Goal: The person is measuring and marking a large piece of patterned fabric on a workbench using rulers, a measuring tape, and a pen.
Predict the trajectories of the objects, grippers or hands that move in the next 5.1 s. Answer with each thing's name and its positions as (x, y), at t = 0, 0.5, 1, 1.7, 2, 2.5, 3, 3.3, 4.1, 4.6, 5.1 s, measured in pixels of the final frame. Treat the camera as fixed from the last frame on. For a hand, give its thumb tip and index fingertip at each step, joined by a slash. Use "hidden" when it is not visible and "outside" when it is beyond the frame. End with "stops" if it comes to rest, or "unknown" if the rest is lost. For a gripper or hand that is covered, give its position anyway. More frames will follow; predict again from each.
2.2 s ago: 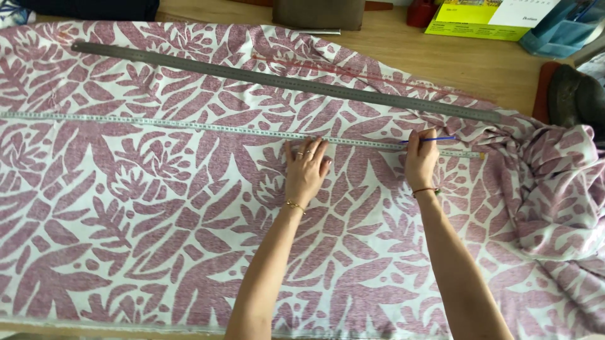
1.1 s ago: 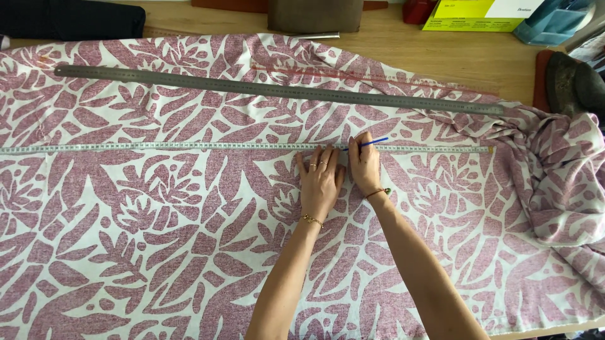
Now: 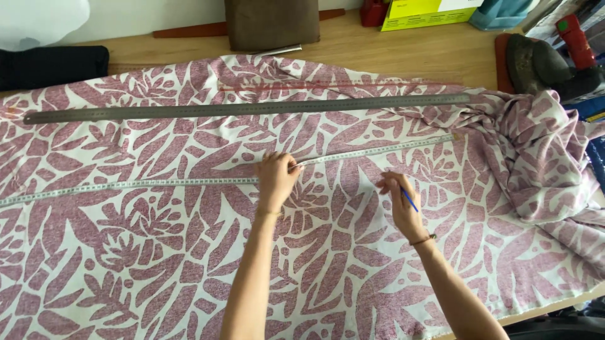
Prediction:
white measuring tape: (232, 180) (124, 196) (144, 185) stops
blue pen: (406, 196) (399, 101) (397, 87) (392, 191) (394, 290) outside outside outside outside stops
clear pink plastic ruler: (340, 84) (340, 84) (337, 89) (330, 146) (300, 197) (412, 263) (469, 317) (473, 266) (484, 264) stops
left hand: (299, 165)/(291, 164) (150, 202)/(133, 200) (220, 234)/(207, 226) (297, 245)/(287, 229) (344, 245)/(353, 233) (388, 265)/(381, 263) (452, 276)/(448, 260) (468, 236)/(455, 200) (467, 209)/(454, 186) (463, 209)/(454, 180) (461, 208)/(451, 179)
right hand: (391, 179)/(383, 175) (397, 97)/(395, 89) (398, 84)/(396, 81) (374, 187)/(386, 184) (368, 282)/(386, 277) (470, 315)/(497, 321) outside (497, 339)/outside (505, 322)/(516, 331) (507, 319)/(522, 332) (507, 316)/(522, 331)

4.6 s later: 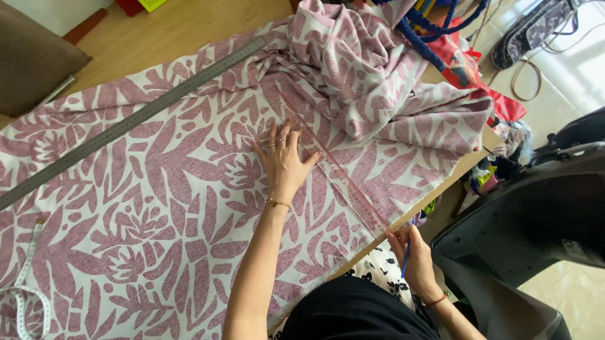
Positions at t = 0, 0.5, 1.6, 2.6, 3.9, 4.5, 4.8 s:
blue pen: (407, 251) (405, 251) (405, 248) (405, 246) (296, 85) (340, 138) (370, 179)
clear pink plastic ruler: (354, 196) (353, 195) (354, 194) (353, 195) (357, 201) stops
left hand: (318, 156)/(298, 133) (317, 156)/(297, 133) (317, 154)/(297, 131) (324, 164)/(294, 127) (317, 158)/(285, 114) stops
right hand: (389, 235)/(403, 241) (387, 234)/(403, 240) (388, 232)/(402, 237) (386, 231)/(401, 238) (289, 86)/(291, 85) (327, 140)/(329, 137) (360, 183)/(363, 181)

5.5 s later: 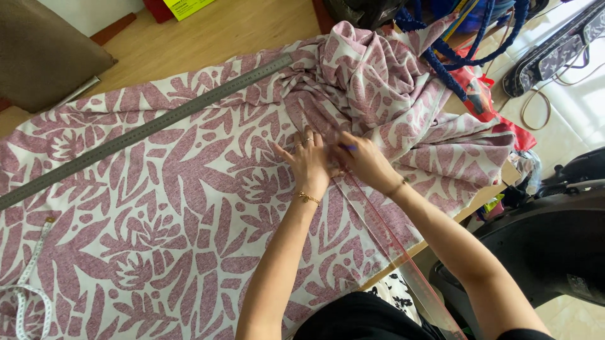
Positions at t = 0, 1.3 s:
blue pen: (346, 147) (448, 268)
left hand: (334, 173)/(313, 133) (382, 235)/(348, 185)
right hand: (335, 149)/(340, 146) (430, 276)/(434, 274)

